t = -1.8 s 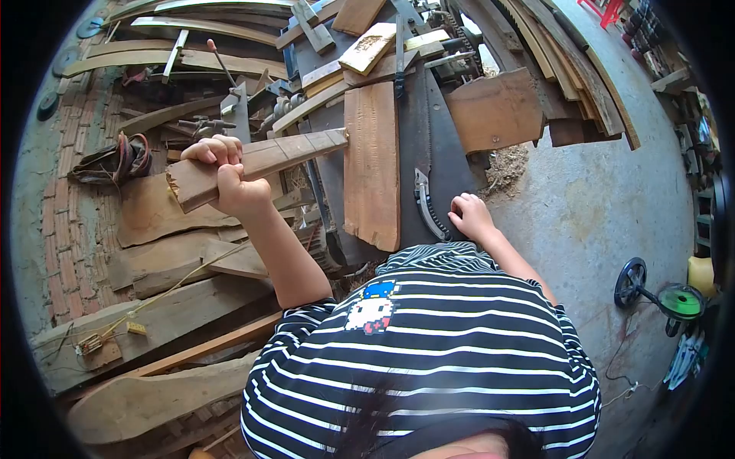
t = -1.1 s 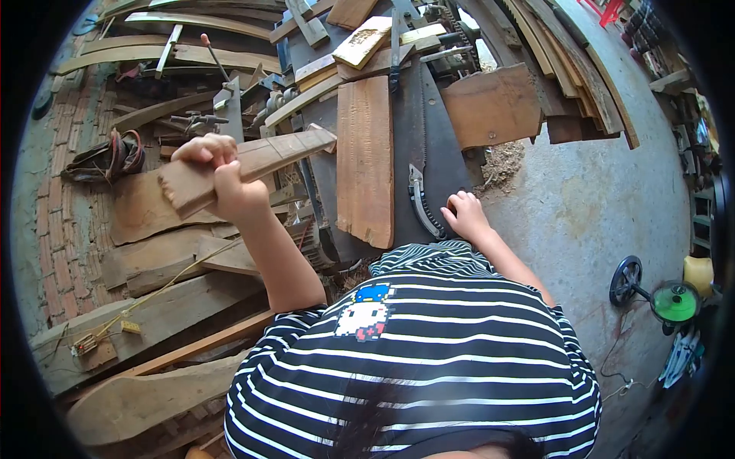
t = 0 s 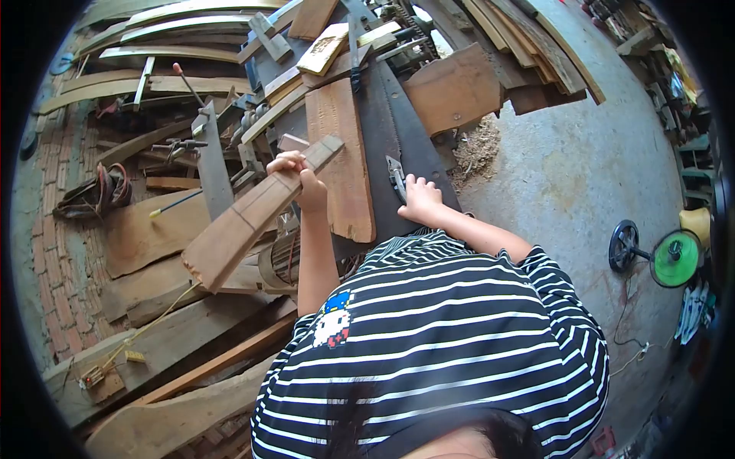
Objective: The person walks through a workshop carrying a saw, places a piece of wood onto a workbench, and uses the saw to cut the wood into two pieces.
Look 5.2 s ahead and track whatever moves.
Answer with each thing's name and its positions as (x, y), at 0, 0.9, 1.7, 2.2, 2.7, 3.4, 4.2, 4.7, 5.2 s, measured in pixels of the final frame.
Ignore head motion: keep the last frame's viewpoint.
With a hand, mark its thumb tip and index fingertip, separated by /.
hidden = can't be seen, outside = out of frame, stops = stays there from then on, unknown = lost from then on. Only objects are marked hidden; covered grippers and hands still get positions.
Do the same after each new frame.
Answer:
long wooden strip with pencil marks: (264, 203) (383, 91) (401, 113) (397, 117) (392, 119) (400, 116) stops
curved hand saw with black handle: (389, 143) (533, 172) (467, 139) (455, 152) (454, 153) (459, 157) (451, 147) (418, 103) (433, 133)
left hand: (304, 172)/(289, 164) (390, 99)/(379, 93) (387, 109)/(376, 110) (384, 113)/(383, 123) (294, 125)/(312, 115) (386, 106)/(387, 122) stops
right hand: (405, 210)/(414, 179) (516, 235)/(524, 206) (491, 221)/(495, 218) (492, 226)/(496, 221) (495, 229)/(500, 224) (502, 242)/(508, 236) (494, 232)/(501, 226) (459, 158)/(464, 160) (478, 200)/(480, 198)

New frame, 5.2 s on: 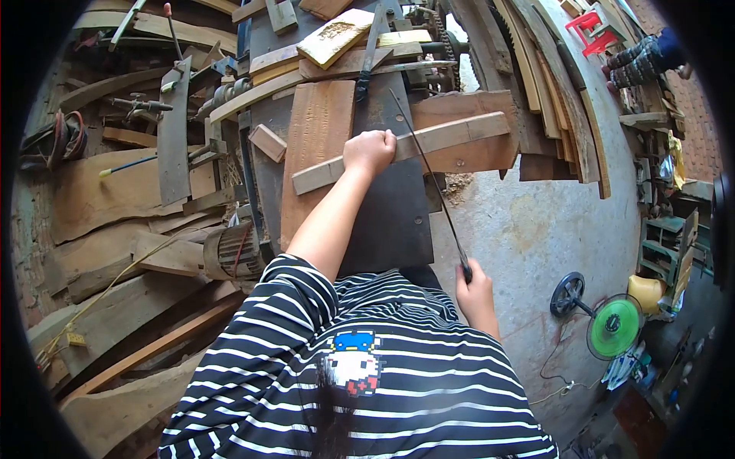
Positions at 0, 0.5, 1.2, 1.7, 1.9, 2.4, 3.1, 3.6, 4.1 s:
curved hand saw with black handle: (434, 184) (429, 178) (425, 168) (437, 178) (428, 150) (446, 197) (447, 197) (448, 205) (450, 197)
right hand: (459, 267)/(461, 264) (455, 258)/(458, 261) (444, 245)/(449, 249) (452, 256)/(454, 260) (448, 226)/(451, 234) (455, 273)/(457, 280) (461, 274)/(463, 282) (456, 282)/(461, 286) (471, 282)/(477, 282)

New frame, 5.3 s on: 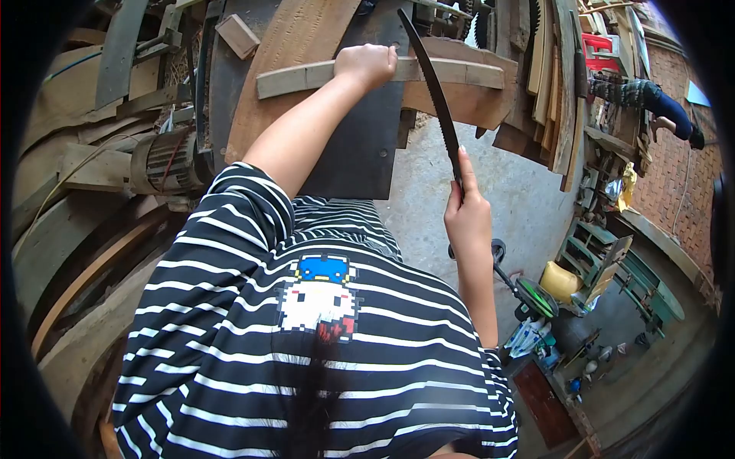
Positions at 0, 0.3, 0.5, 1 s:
curved hand saw with black handle: (442, 109) (450, 153) (438, 119) (433, 127)
right hand: (456, 190)/(466, 153) (459, 250)/(473, 211) (448, 194)/(456, 154) (437, 204)/(448, 166)

